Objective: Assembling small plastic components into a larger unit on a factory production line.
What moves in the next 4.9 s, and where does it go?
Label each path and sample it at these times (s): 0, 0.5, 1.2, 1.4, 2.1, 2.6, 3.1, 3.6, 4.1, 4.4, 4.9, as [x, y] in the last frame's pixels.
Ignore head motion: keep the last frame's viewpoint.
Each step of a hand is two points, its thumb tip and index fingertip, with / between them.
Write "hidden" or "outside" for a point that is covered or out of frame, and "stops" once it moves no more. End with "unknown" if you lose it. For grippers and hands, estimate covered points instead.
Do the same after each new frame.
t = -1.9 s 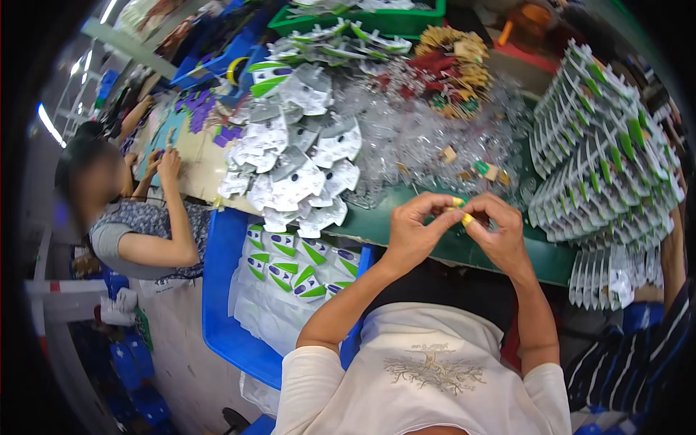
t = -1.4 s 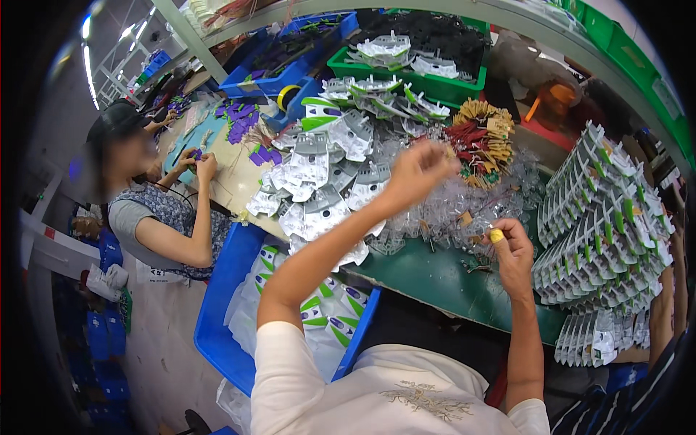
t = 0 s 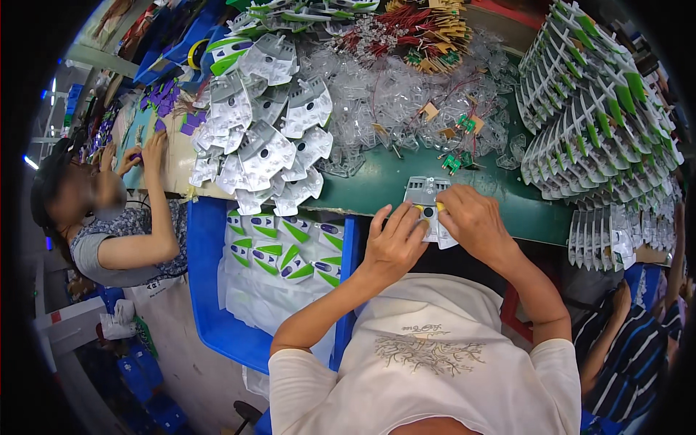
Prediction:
white and grey plastic housing: [428, 209] [427, 217] [438, 226] [438, 225] [443, 225] [444, 225] [464, 230] [622, 244] [632, 245] stops
small circuit board with red wires: hidden hidden hidden hidden [470, 228] [433, 237] [459, 248] [618, 252] [631, 254] stops
clear plastic lens: hidden [350, 165] [435, 197] [435, 198] [438, 197] [442, 202] [446, 207] hidden hidden hidden hidden
left hand: [421, 241]/[424, 225] [351, 194]/[355, 173] [417, 222]/[428, 208] [420, 222]/[430, 209] [427, 220]/[447, 184] [423, 219]/[440, 182] [411, 206]/[422, 183] [431, 213]/[441, 192] [430, 212]/[438, 195] [429, 214]/[438, 201] [435, 215]/[441, 204]
right hand: [446, 211]/[445, 202] [452, 220]/[442, 207] [456, 223]/[447, 211] [453, 217]/[451, 212] [477, 229]/[466, 216] [459, 251]/[450, 236] [492, 249]/[498, 236] [633, 264]/[636, 256] [565, 242]/[571, 235] [460, 121]/[461, 114] [425, 118]/[429, 116]

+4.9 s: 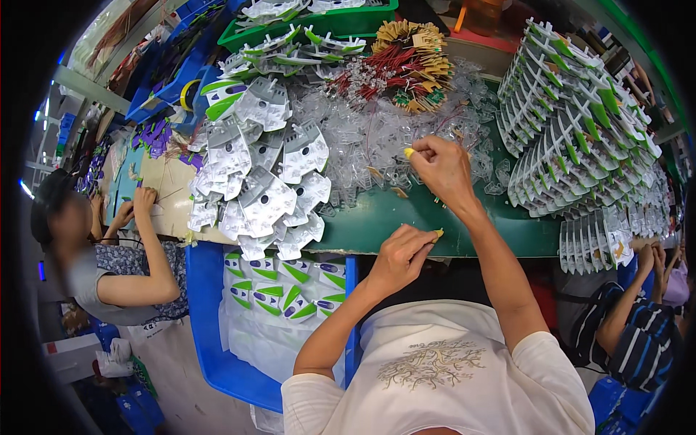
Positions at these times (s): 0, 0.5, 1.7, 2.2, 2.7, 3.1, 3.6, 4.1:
white and grey plastic housing: [272, 11] [272, 11] [272, 11] [279, 3] [422, 239] [424, 240] [422, 247] [428, 250]
small circuit board with red wires: [439, 200] [466, 252] [472, 210] [470, 243] [475, 240] hidden hidden hidden
clear plastic lens: hidden hidden hidden hidden hidden hidden [404, 187] [420, 225]
left hand: [429, 245]/[434, 235] [414, 208]/[411, 183] [392, 89]/[384, 74] [265, 16]/[270, 11] [415, 269]/[420, 253] [423, 260]/[419, 242] [406, 198]/[401, 182] [407, 250]/[416, 237]
right hand: [412, 155]/[415, 152] [457, 224]/[457, 220] [458, 188]/[457, 183] [457, 224]/[457, 221] [462, 241]/[461, 233] [439, 246]/[436, 240] [445, 246]/[434, 238] [441, 241]/[436, 235]

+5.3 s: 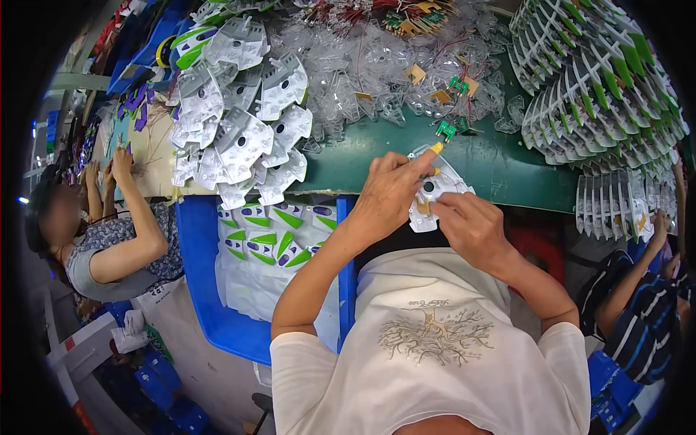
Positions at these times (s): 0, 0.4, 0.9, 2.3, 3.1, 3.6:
white and grey plastic housing: [435, 191] [437, 193] [550, 201] [558, 198] stops
small circuit board with red wires: [424, 208] [425, 210] [537, 208] [549, 207] stops
small circuit board with red wires: hidden hidden hidden [454, 193] [453, 171] [457, 165]
clear plastic lens: hidden [428, 165] [548, 181] hidden hidden hidden
left hand: [418, 185]/[435, 147] [409, 181]/[425, 157] [429, 188]/[437, 174] [389, 157]/[387, 124] [428, 165]/[423, 146] [434, 156]/[441, 134]
right hand: [447, 219]/[438, 207] [472, 208]/[476, 194] [556, 233]/[562, 229] [454, 166]/[455, 164] [447, 169]/[448, 162] [441, 160]/[439, 151]

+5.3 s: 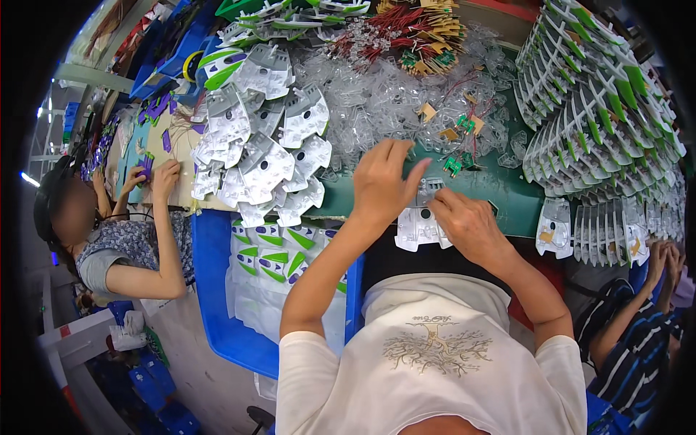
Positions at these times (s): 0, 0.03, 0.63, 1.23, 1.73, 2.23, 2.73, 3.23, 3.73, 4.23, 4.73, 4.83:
white and grey plastic housing: [423, 219] [422, 218] [431, 221] [436, 223] [439, 223] [438, 224] [442, 222] [445, 223] [552, 236] [559, 228] stops
small circuit board with red wires: [492, 208] [491, 207] [495, 210] hidden hidden hidden [445, 238] [437, 237] [541, 248] [552, 238] stops
clear plastic lens: [410, 150] [410, 147] [394, 176] [430, 197] [438, 197] [441, 197] [485, 203] [520, 209] [549, 214] hidden hidden hidden
left hand: [414, 168]/[408, 155] [414, 161]/[408, 148] [391, 198]/[392, 182] [419, 223]/[427, 209] [424, 219]/[430, 184] [425, 218]/[442, 185] [426, 220]/[445, 184] [422, 213]/[442, 184] [431, 210]/[437, 193] [434, 212]/[441, 199] [435, 215]/[443, 206] [435, 214]/[444, 206]
right hand: [444, 217]/[439, 210] [445, 217]/[439, 209] [455, 224]/[442, 210] [449, 216]/[447, 209] [458, 225]/[455, 214] [459, 227]/[456, 216] [458, 248]/[448, 238] [471, 240]/[475, 225] [566, 264]/[572, 259] [565, 255]/[574, 250] [454, 94]/[459, 96] [451, 94]/[459, 95]

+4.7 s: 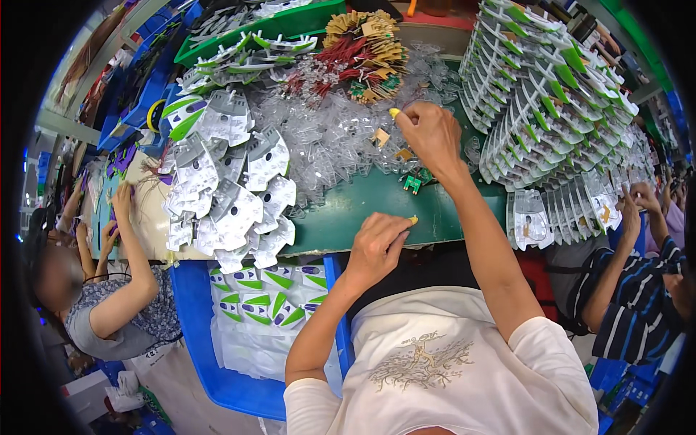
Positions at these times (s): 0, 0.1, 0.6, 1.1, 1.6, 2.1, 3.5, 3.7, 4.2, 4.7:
white and grey plastic housing: hidden hidden hidden hidden hidden [273, 5] [362, 165] [387, 226] [392, 229] [389, 234]
small circuit board with red wires: [381, 137] [381, 137] [398, 154] [439, 239] [411, 230] [405, 216] [450, 215] [441, 214] [456, 215] [457, 218]
left hand: [402, 234]/[408, 224] [403, 234]/[409, 224] [402, 233]/[408, 221] [368, 199]/[369, 176] [385, 215]/[381, 199] [391, 212]/[385, 194] [376, 201]/[393, 170] [391, 259]/[400, 235] [387, 246]/[385, 227] [350, 161]/[349, 142]
right hand: [403, 116]/[408, 117] [399, 117]/[408, 116] [430, 113]/[427, 109] [440, 235]/[441, 232] [406, 217]/[397, 205] [404, 214]/[400, 205] [439, 212]/[438, 209] [434, 218]/[431, 209] [410, 233]/[404, 225] [415, 232]/[401, 223]

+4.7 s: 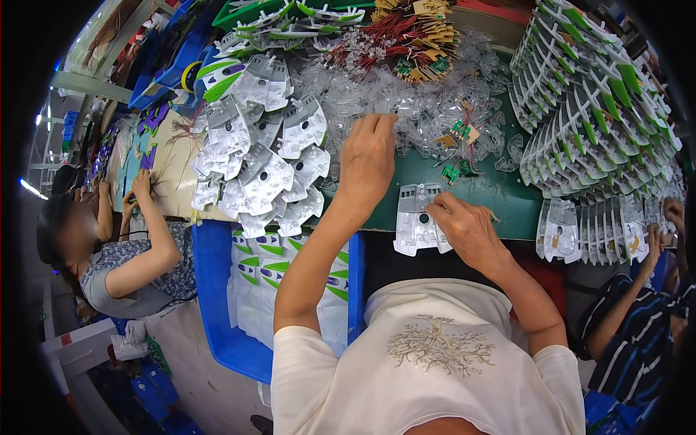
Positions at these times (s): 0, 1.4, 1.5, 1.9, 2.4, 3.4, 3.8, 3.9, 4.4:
white and grey plastic housing: [422, 220] [432, 230] [433, 230] [435, 229] [435, 229] [562, 244] [568, 233] stops
small circuit board with red wires: [493, 216] hidden hidden hidden [450, 242] hidden hidden hidden hidden
clear plastic lens: [384, 112] [427, 201] [427, 202] [433, 203] [480, 209] [552, 220] hidden hidden hidden
left hand: [393, 139]/[394, 119] [412, 231]/[422, 214] [416, 229]/[424, 213] [420, 223]/[426, 198] [422, 227]/[440, 190] [418, 212]/[422, 194] [422, 218]/[428, 197] [425, 218]/[431, 198] [427, 221]/[434, 207]
right hand: [448, 222]/[436, 210] [448, 223]/[441, 215] [446, 220]/[444, 212] [452, 235]/[451, 217] [462, 247]/[452, 236] [572, 271]/[579, 266] [577, 266]/[585, 262] [575, 267]/[582, 263] [485, 119]/[489, 118]

